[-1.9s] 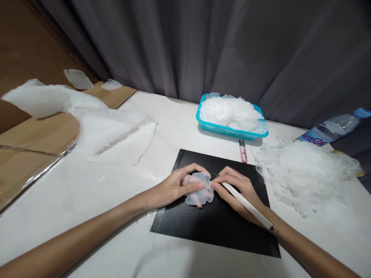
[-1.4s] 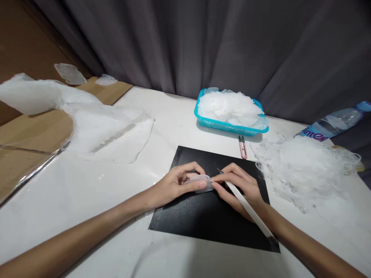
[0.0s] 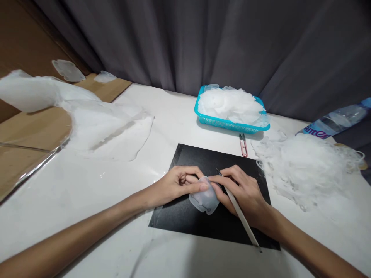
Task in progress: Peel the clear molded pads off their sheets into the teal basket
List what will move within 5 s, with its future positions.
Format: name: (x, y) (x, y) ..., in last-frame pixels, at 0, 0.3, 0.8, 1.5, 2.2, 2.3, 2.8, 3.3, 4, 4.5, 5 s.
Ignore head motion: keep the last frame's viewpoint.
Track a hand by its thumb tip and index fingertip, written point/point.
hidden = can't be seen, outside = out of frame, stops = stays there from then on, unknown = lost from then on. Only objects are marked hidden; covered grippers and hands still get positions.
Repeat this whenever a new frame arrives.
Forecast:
white craft knife: (240, 212) (241, 205) (246, 203) (244, 201) (247, 200) (248, 199) (245, 198) (246, 202) (244, 211) (245, 217) (252, 192)
clear molded pad: (203, 195) (205, 194) (205, 186) (205, 183) (203, 181) (202, 174) (201, 173) (202, 179) (203, 182) (210, 185) (207, 186)
left hand: (207, 188)/(205, 190) (208, 186)/(205, 188) (207, 179)/(204, 180) (207, 180)/(204, 174) (205, 176)/(197, 177) (203, 171)/(192, 173) (202, 169)/(188, 171) (207, 178)/(202, 176) (206, 179)/(207, 184) (206, 179)/(211, 184) (206, 175)/(206, 178)
right hand: (216, 184)/(210, 180) (218, 180)/(213, 176) (222, 178)/(216, 181) (218, 180)/(216, 181) (222, 177)/(216, 182) (223, 176)/(215, 180) (216, 179)/(214, 177) (219, 180)/(214, 177) (219, 187)/(214, 183) (221, 188)/(216, 187) (220, 175)/(221, 181)

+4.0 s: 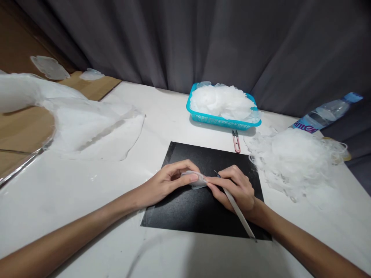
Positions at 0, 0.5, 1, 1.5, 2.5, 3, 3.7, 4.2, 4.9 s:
white craft knife: (235, 206) (236, 212) (243, 187) outside (239, 183) (237, 198) (282, 182) (270, 163) (292, 194)
clear sheet of molded pads: (93, 124) (93, 124) (93, 124) (93, 124) (24, 104) (172, 191) (188, 184) (201, 193) (204, 184)
left hand: (198, 176)/(199, 181) (198, 177)/(203, 181) (198, 172)/(197, 176) (166, 136)/(167, 140) outside/(5, 83) (160, 140)/(169, 145) (181, 170)/(183, 162) (183, 212)/(197, 163) (220, 210)/(219, 168)
right hand: (211, 184)/(206, 180) (213, 185)/(208, 184) (211, 171)/(212, 178) (318, 125)/(327, 133) (221, 158)/(221, 162) (212, 175)/(203, 161) (250, 154)/(235, 149) (244, 151)/(237, 150) (234, 150)/(239, 154)

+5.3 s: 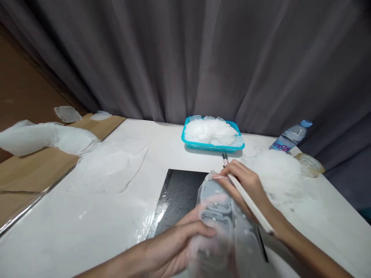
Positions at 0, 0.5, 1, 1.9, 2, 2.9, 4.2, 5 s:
white craft knife: (249, 202) (224, 189) (246, 181) (224, 210) (225, 208) (221, 217) (252, 175) (233, 208)
clear sheet of molded pads: (225, 228) (206, 222) (206, 221) (205, 222) (205, 222) (205, 222) (201, 224) (198, 226)
clear molded pad: hidden (200, 189) (200, 189) (198, 187) (198, 187) (198, 187) (180, 208) (184, 196)
left hand: (217, 231)/(221, 197) (196, 218)/(185, 219) (198, 208)/(197, 181) (199, 209)/(199, 190) (198, 209)/(197, 188) (196, 208)/(197, 189) (195, 205)/(180, 214) (188, 196)/(182, 197)
right hand: (218, 175)/(222, 181) (207, 174)/(205, 172) (223, 165)/(217, 168) (206, 206)/(204, 204) (206, 205)/(204, 203) (202, 205)/(201, 207) (228, 163)/(226, 165) (210, 191)/(203, 183)

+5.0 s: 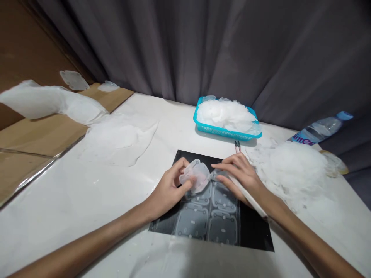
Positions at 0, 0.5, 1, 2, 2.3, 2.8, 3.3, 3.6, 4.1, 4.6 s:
white craft knife: (246, 195) (242, 201) (246, 201) (239, 195) (242, 182) (244, 181) (251, 105) (246, 117) (251, 186) (247, 184)
clear sheet of molded pads: (210, 208) (210, 209) (209, 209) (203, 197) stops
clear molded pad: (195, 176) (194, 189) (174, 162) (197, 185) (202, 183) (207, 179) hidden hidden hidden hidden
left hand: (197, 177)/(190, 177) (209, 186)/(204, 186) (182, 150)/(178, 154) (199, 170)/(200, 176) (198, 170)/(203, 176) (206, 186)/(207, 175) (200, 200)/(211, 174) (196, 195)/(203, 169) (212, 189)/(218, 178) (217, 184)/(214, 171)
right hand: (221, 175)/(214, 166) (214, 186)/(211, 185) (226, 170)/(222, 172) (210, 180)/(211, 184) (214, 174)/(214, 180) (215, 174)/(215, 176) (251, 91)/(246, 96) (239, 104)/(236, 109) (231, 174)/(228, 173) (228, 178)/(225, 177)

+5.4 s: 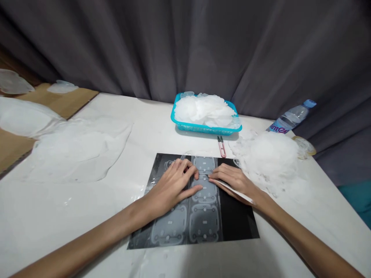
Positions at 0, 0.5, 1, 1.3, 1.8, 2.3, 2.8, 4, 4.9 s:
white craft knife: (231, 189) (234, 190) (235, 197) (240, 200) (250, 163) (244, 196) (221, 191) (226, 182) (223, 187)
clear molded pad: (203, 165) (203, 165) (203, 165) (202, 166) (190, 179) (198, 172) (196, 168) (210, 169) (206, 169)
left hand: (202, 186)/(196, 180) (203, 186)/(197, 179) (203, 176)/(185, 176) (208, 175)/(194, 182) (203, 181)/(191, 185) (199, 174)/(198, 168) (201, 167)/(196, 170) (201, 168)/(197, 172) (204, 168)/(199, 174)
right hand: (214, 182)/(210, 181) (214, 179)/(215, 184) (209, 180)/(202, 172) (211, 180)/(205, 174) (228, 151)/(224, 153) (217, 185)/(205, 177) (211, 174)/(208, 168) (215, 169)/(209, 159) (213, 169)/(208, 170)

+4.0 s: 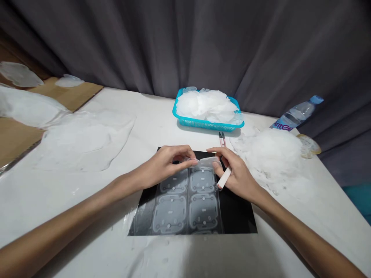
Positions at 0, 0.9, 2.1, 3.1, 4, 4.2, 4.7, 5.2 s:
white craft knife: (224, 177) (221, 181) (208, 204) (158, 178) (219, 213) (239, 176) (231, 186) (229, 187)
clear sheet of molded pads: (188, 195) (188, 195) (188, 195) (177, 200) (183, 197) stops
clear molded pad: (208, 162) (204, 162) (188, 159) (145, 250) hidden hidden (148, 264) (148, 264)
left hand: (200, 161)/(195, 166) (202, 162)/(197, 168) (190, 152)/(182, 161) (138, 259)/(118, 275) (177, 215)/(188, 184) (187, 202)/(187, 188) (203, 193)/(203, 166) (203, 192)/(204, 165)
right hand: (214, 163)/(208, 154) (211, 163)/(207, 165) (211, 210)/(216, 203) (164, 176)/(155, 176) (208, 213)/(216, 212) (228, 165)/(217, 179) (211, 185)/(210, 185) (210, 185)/(208, 186)

